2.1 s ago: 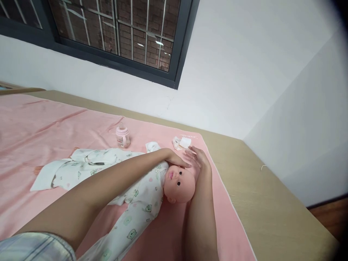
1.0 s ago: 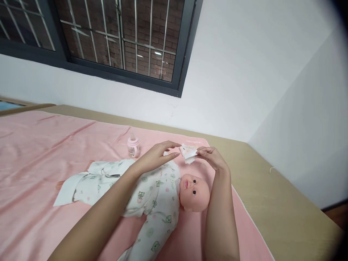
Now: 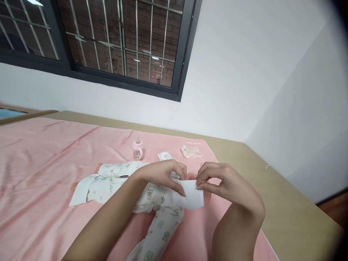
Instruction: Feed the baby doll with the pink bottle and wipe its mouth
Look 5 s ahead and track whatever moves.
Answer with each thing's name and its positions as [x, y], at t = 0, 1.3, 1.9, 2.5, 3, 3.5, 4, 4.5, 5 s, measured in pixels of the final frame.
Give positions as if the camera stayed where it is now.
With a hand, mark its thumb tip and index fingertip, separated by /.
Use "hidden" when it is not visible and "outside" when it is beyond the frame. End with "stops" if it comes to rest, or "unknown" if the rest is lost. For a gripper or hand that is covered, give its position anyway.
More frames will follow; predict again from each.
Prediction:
white wipe: [189, 194] [186, 183] [185, 177] [185, 173] [187, 171] [190, 178] [188, 175] [186, 181] [188, 182]
left hand: [187, 199]/[186, 194] [185, 183]/[186, 183] [188, 181]/[187, 183] [188, 176]/[189, 176] [189, 173]/[190, 176] [187, 179]/[189, 185] [185, 177]/[189, 181] [186, 182]/[190, 182] [186, 185]/[190, 184]
right hand: [198, 187]/[198, 190] [197, 158]/[194, 156] [190, 159]/[186, 159] stops

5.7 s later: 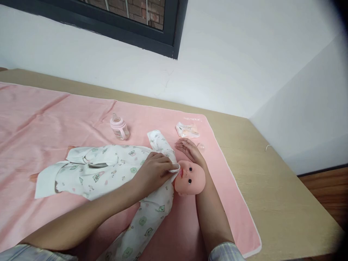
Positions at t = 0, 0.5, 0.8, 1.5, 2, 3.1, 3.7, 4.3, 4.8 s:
white wipe: [175, 170] [177, 166] [178, 165] [180, 169] [179, 165] [149, 158] [192, 139] [187, 128] [187, 128]
left hand: [174, 170]/[177, 172] [168, 167]/[179, 168] [170, 166]/[181, 166] [170, 170]/[184, 174] [170, 165]/[181, 167] [143, 150]/[153, 152] [104, 120]/[105, 102] [116, 134]/[118, 116] [118, 134]/[117, 120]
right hand: [183, 143]/[182, 140] [182, 142]/[181, 140] [182, 142]/[181, 140] [182, 142]/[181, 140] [183, 142]/[181, 140] [161, 166]/[154, 168] [198, 143]/[196, 138] [191, 134]/[196, 125] [199, 144]/[200, 137]

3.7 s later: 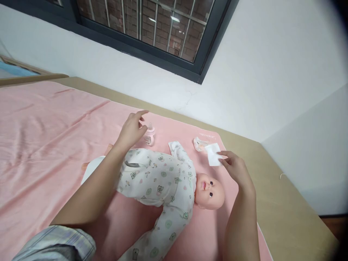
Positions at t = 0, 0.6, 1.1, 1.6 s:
white wipe: [214, 154] [207, 144] stops
pink baby bottle: [149, 136] [149, 134] [148, 134] [157, 129]
left hand: [147, 127]/[149, 113] [146, 139]/[149, 124] [148, 139]/[148, 127] [160, 134]/[157, 120]
right hand: [220, 158]/[217, 154] [211, 150]/[214, 142] [216, 160]/[216, 153] [220, 155]/[221, 147]

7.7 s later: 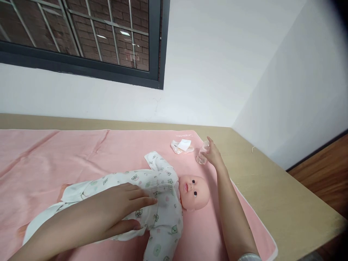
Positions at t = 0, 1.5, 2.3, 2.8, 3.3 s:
pink baby bottle: hidden [145, 167] [116, 155] stops
clear bottle cap: [203, 154] [193, 146] [195, 157] [197, 156] [196, 154]
right hand: [203, 152]/[208, 137] [185, 154]/[197, 132] [193, 157]/[196, 152] [196, 153]/[198, 150] [194, 152]/[197, 150]

